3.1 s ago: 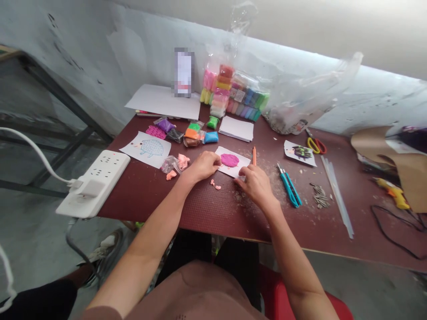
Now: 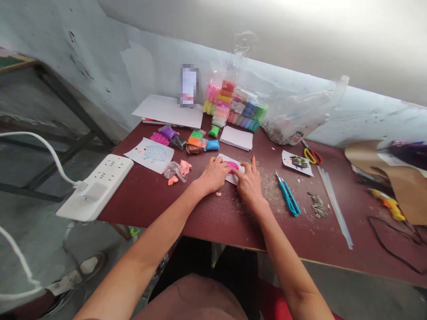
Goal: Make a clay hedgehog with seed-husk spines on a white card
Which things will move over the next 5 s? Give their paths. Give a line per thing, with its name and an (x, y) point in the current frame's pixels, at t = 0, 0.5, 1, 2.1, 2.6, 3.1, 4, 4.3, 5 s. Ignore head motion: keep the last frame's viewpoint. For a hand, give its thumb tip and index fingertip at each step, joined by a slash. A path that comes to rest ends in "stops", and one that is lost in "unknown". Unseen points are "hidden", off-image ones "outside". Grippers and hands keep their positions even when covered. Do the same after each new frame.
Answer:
left hand: (227, 172)/(230, 173) (230, 173)/(230, 174) (228, 172)/(232, 172) (213, 159)/(218, 160) (217, 163)/(218, 166) (219, 167)/(221, 170) (225, 174)/(229, 173) (223, 168)/(229, 170) (211, 156)/(217, 156)
right hand: (240, 175)/(230, 168) (242, 173)/(233, 166) (242, 173)/(231, 164) (239, 176)/(234, 174) (228, 168)/(221, 165) (239, 168)/(227, 163) (240, 173)/(230, 168) (245, 173)/(234, 165) (227, 178)/(228, 184)

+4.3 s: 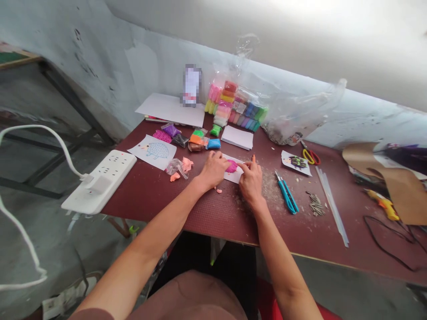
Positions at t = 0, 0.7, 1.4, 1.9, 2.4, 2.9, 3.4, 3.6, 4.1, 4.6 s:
left hand: (224, 166)/(229, 169) (212, 154)/(218, 155) (214, 165)/(212, 166) (214, 164)/(211, 165) (214, 164)/(213, 163) (215, 163)/(212, 161) (213, 163)/(212, 161) (213, 163)/(211, 161) (213, 164)/(212, 161) (214, 164)/(216, 162)
right hand: (245, 172)/(235, 164) (227, 176)/(228, 182) (220, 163)/(216, 162) (220, 164)/(215, 165) (219, 164)/(214, 164) (221, 164)/(214, 162) (222, 165)/(215, 164) (222, 164)/(214, 162) (223, 167)/(214, 164) (223, 168)/(213, 165)

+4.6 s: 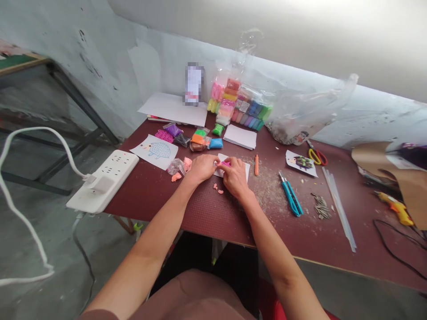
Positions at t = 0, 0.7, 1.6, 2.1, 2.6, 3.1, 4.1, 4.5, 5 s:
pile of seed husks: (322, 206) (322, 206) (322, 206) (322, 206) (322, 206) (322, 206) (317, 205) (316, 210) (314, 217)
left hand: (216, 164)/(218, 163) (213, 156)/(216, 155) (220, 164)/(220, 166) (222, 167)/(223, 169) (232, 175)/(233, 179) (236, 183)/(236, 187) stops
right hand: (225, 169)/(215, 165) (240, 170)/(239, 176) (240, 180)/(243, 180) (246, 178)/(242, 178) (250, 185)/(246, 185) (288, 208)/(286, 199) (312, 205)/(320, 202) (306, 196)/(305, 193) (306, 212)/(310, 205)

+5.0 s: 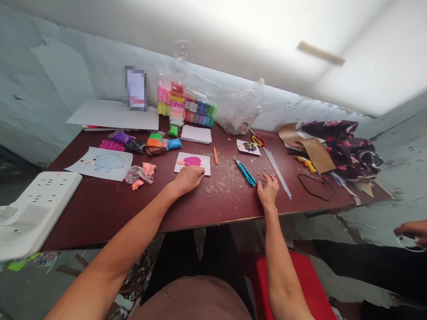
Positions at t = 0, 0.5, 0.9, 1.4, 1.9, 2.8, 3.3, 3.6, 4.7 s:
pile of seed husks: (264, 182) (263, 187) (264, 192) (257, 198) (220, 175) (216, 167) stops
single dark seed husk: hidden hidden hidden hidden hidden (213, 165) (215, 156) (196, 152) (187, 156)
left hand: (200, 174)/(201, 178) (200, 173)/(200, 177) (200, 173)/(200, 178) (199, 171)/(199, 175) (192, 163)/(194, 164) (202, 174)/(203, 178) (199, 175)/(202, 178) (199, 174)/(201, 178) (180, 162)/(184, 156)
right hand: (259, 181)/(261, 175) (259, 173)/(256, 172) (262, 181)/(259, 177) (254, 193)/(250, 191) (222, 174)/(217, 171) (216, 162)/(215, 162) (215, 154)/(212, 156) (196, 150)/(193, 151) (190, 156)/(186, 157)

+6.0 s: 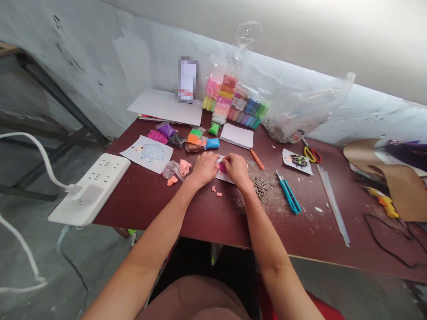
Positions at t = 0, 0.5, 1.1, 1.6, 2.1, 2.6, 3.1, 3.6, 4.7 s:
single dark seed husk: (222, 162) (230, 159) (237, 164) stops
single dark seed husk: hidden hidden hidden hidden hidden hidden hidden (255, 179) (236, 164)
left hand: (215, 165)/(219, 159) (215, 165)/(220, 159) (215, 165)/(220, 159) (236, 172)/(236, 171) (234, 172)/(234, 170) (233, 171)/(233, 171) (232, 170)/(233, 171) (230, 170)/(233, 170) (228, 169)/(230, 170)
right hand: (225, 161)/(222, 162) (232, 159)/(229, 160) (240, 163)/(237, 164) (241, 163)/(237, 164) (240, 163)/(236, 164) (239, 164)/(236, 165) (248, 162)/(245, 161) (257, 179)/(256, 180) (238, 163)/(238, 165)

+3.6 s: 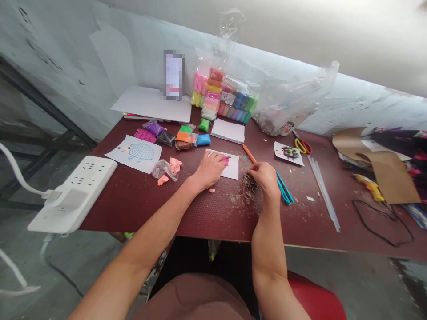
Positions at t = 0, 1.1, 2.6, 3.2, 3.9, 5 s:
single dark seed husk: (248, 172) (229, 159) stops
right hand: (250, 173)/(249, 174) (231, 158)/(230, 160) (232, 161)/(232, 162) (232, 158)/(229, 159) (229, 159)/(227, 159) (255, 171)/(255, 171)

